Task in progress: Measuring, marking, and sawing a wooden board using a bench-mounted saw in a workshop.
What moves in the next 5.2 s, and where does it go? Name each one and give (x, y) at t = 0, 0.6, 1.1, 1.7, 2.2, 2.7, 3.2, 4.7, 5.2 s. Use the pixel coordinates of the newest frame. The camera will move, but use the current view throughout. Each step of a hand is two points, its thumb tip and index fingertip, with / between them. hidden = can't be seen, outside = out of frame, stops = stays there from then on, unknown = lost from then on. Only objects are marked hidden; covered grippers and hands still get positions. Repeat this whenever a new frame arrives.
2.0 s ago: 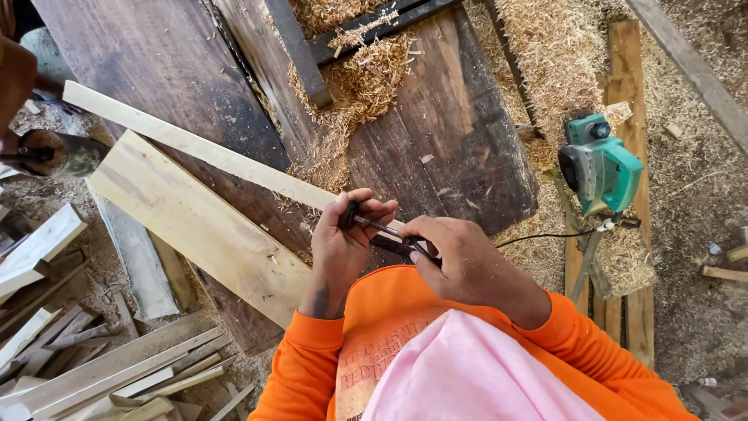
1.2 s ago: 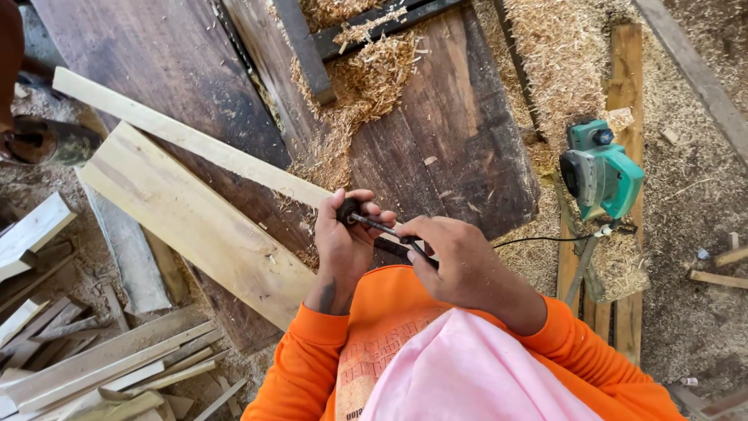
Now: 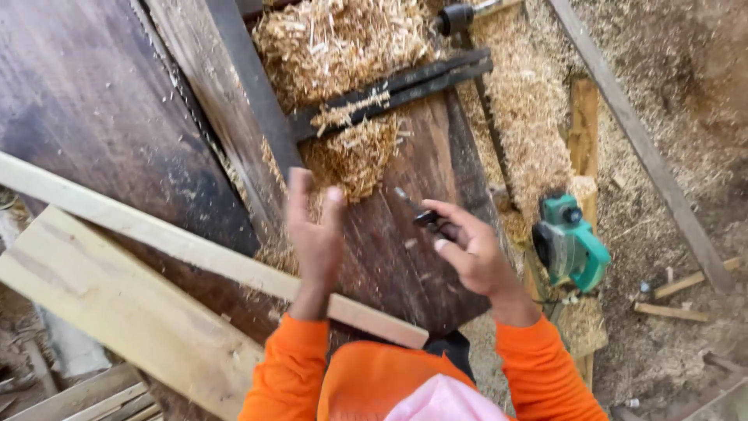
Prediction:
black metal loop-handled clamp screw: (432, 222) (418, 79) (412, 77) (397, 84) (400, 80) (411, 80) (407, 74) (390, 64) (395, 74)
dark wooden saw fence with slotted arms: (248, 64) (251, 59) (261, 71) (273, 74) (291, 52) (296, 49) (287, 42) (257, 25) (262, 29)
left hand: (334, 193)/(308, 168) (288, 132)/(234, 99) (292, 128)/(238, 86) (291, 131)/(240, 91) (298, 135)/(237, 103) (289, 144)/(234, 111) (293, 142)/(239, 109) (284, 134)/(232, 100) (285, 131)/(231, 97)
right hand: (439, 243)/(426, 205) (433, 77)/(418, 72) (415, 79)/(407, 79) (391, 90)/(405, 87) (399, 33)/(392, 62) (414, 54)/(416, 77) (405, 54)/(416, 68) (388, 45)/(409, 69) (394, 48)/(414, 68)

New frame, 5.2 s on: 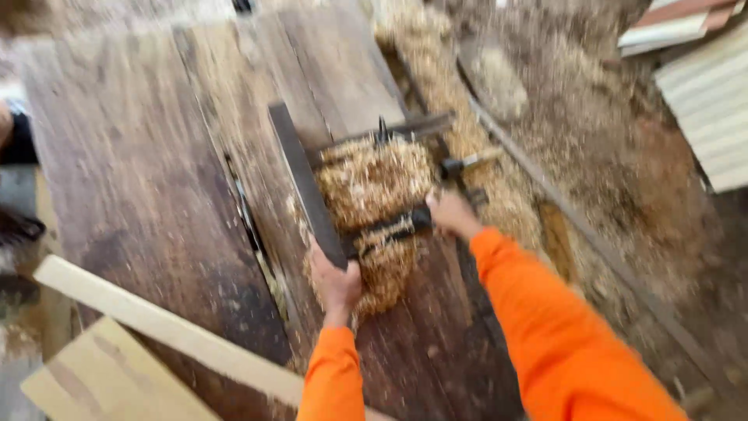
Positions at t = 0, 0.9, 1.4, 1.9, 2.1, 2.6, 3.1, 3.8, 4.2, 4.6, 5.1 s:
dark wooden saw fence with slotted arms: (304, 181) (303, 190) (301, 195) (302, 200) (301, 205) (309, 208) (305, 209) (305, 210) (305, 218) stops
right hand: (425, 199)/(439, 212) (435, 236)/(427, 198) (424, 200)/(442, 213) (420, 227)/(446, 221) (419, 202)/(436, 217) (431, 200)/(444, 216) (416, 236)/(418, 199) (428, 209)/(434, 231) (428, 204)/(433, 215) (421, 215)/(447, 205) (423, 222)/(423, 211)

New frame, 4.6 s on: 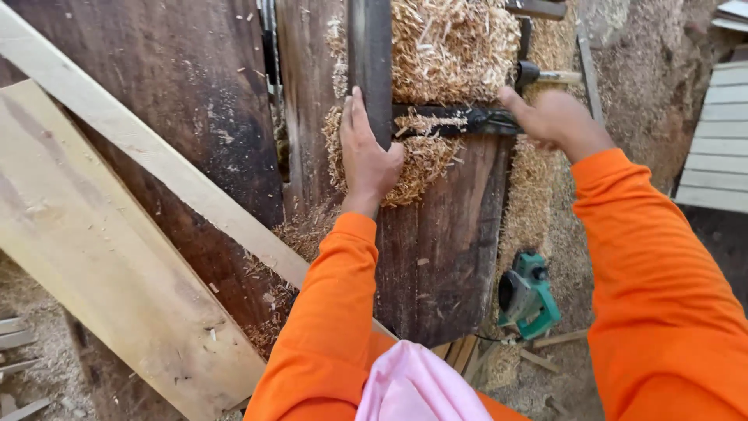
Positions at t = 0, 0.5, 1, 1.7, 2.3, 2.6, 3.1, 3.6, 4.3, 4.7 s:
black metal loop-handled clamp screw: (496, 118) (494, 111) (489, 111) (512, 118) stops
long narrow pale wood strip: (187, 179) (187, 179) (187, 179) (234, 175) (577, 231) (576, 206) (536, 153) (525, 151) (532, 130) (562, 168)
dark wooden saw fence with slotted arms: (370, 49) (367, 45) (367, 48) (472, 391) (447, 54) (390, 4) (392, 0) (386, 2) outside (383, 27)
left hand: (389, 138)/(349, 80) (388, 137)/(350, 79) (388, 132)/(342, 78) outside/(352, 417) (440, 171)/(386, 130) (375, 117)/(346, 107) (374, 124)/(350, 122) (372, 121)/(348, 116) (369, 119)/(346, 118) (391, 113)/(362, 102)
right hand: (498, 108)/(530, 111) (500, 121)/(506, 107) (498, 107)/(502, 87) (359, 295)/(365, 273) (496, 351)/(511, 340) (508, 318)/(514, 314) (514, 259)/(518, 250) (499, 247)/(513, 242) (505, 173)/(520, 173) (507, 209)/(539, 193)

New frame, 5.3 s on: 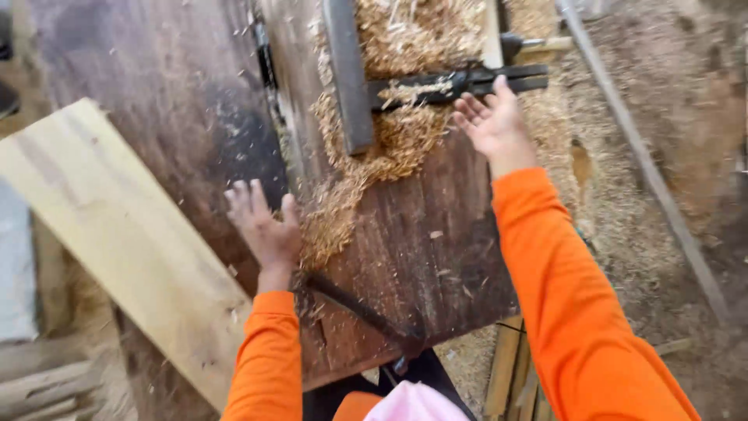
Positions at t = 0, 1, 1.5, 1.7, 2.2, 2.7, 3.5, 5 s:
black metal loop-handled clamp screw: (470, 77) (470, 99) (466, 90) (480, 93) (480, 93) (483, 94) (446, 81) (477, 73)
dark wooden saw fence with slotted arms: (345, 53) (345, 53) (345, 53) (345, 53) (345, 53) (345, 53) (345, 53) (351, 35)
left hand: (288, 196)/(253, 180) (283, 187)/(246, 170) (281, 182)/(242, 166) (281, 182)/(244, 168) (282, 187)/(245, 171) (284, 184)/(247, 167) (282, 187)/(245, 171) (290, 179)/(254, 162)
right hand: (503, 77)/(489, 97) (478, 104)/(482, 98) (463, 91)/(472, 78) outside outside (477, 104)/(485, 82) (408, 89)/(418, 41) (351, 84)/(366, 51)

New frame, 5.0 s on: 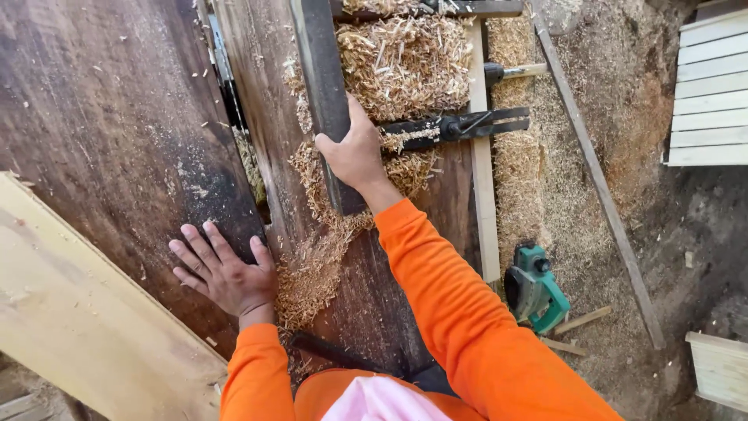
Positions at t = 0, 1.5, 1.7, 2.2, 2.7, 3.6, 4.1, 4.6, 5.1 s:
black metal loop-handled clamp screw: (465, 125) (450, 113) (455, 116) (455, 114) (463, 116) (487, 166) (487, 166) hidden hidden
wide pale wooden board: (88, 316) (88, 316) (88, 316) (88, 316) (88, 316) (137, 353) (126, 371) (103, 344) (189, 368)
dark wooden saw fence with slotted arms: (324, 84) (311, 64) (312, 66) (312, 63) (324, 75) (317, 92) (317, 92) (317, 92) hidden
left hand: (254, 237)/(206, 222) (347, 166)/(299, 128) (347, 170)/(298, 128) (346, 169)/(296, 130) (287, 74)/(279, 41) outside outside outside outside
right hand: (323, 132)/(336, 88) (452, 109)/(468, 112) (471, 95)/(467, 114) (452, 144)/(460, 121) (461, 127)/(470, 102) (372, 390)/(373, 362) (359, 405)/(371, 368) outside/(279, 409) outside/(328, 410)

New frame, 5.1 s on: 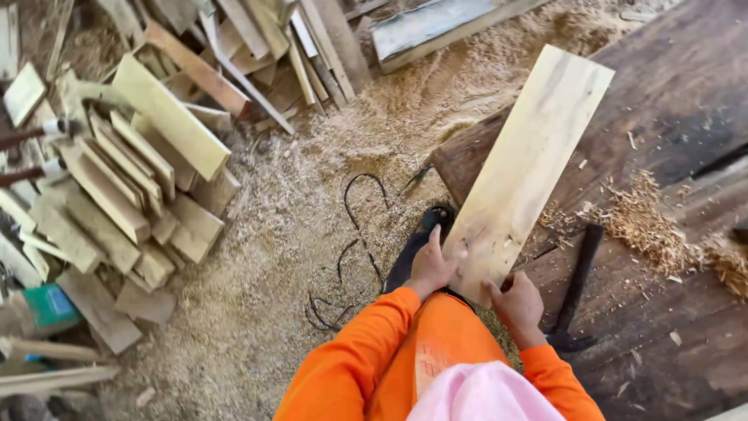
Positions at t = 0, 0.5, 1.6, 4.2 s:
wide pale wooden board: (526, 175) (505, 202) (303, 326) (262, 272)
left hand: (469, 256)/(440, 220) (443, 263)/(438, 278) outside outside
right hand: (485, 281)/(506, 285) (482, 311)/(482, 297) (316, 333)/(316, 335) (260, 373)/(247, 374)

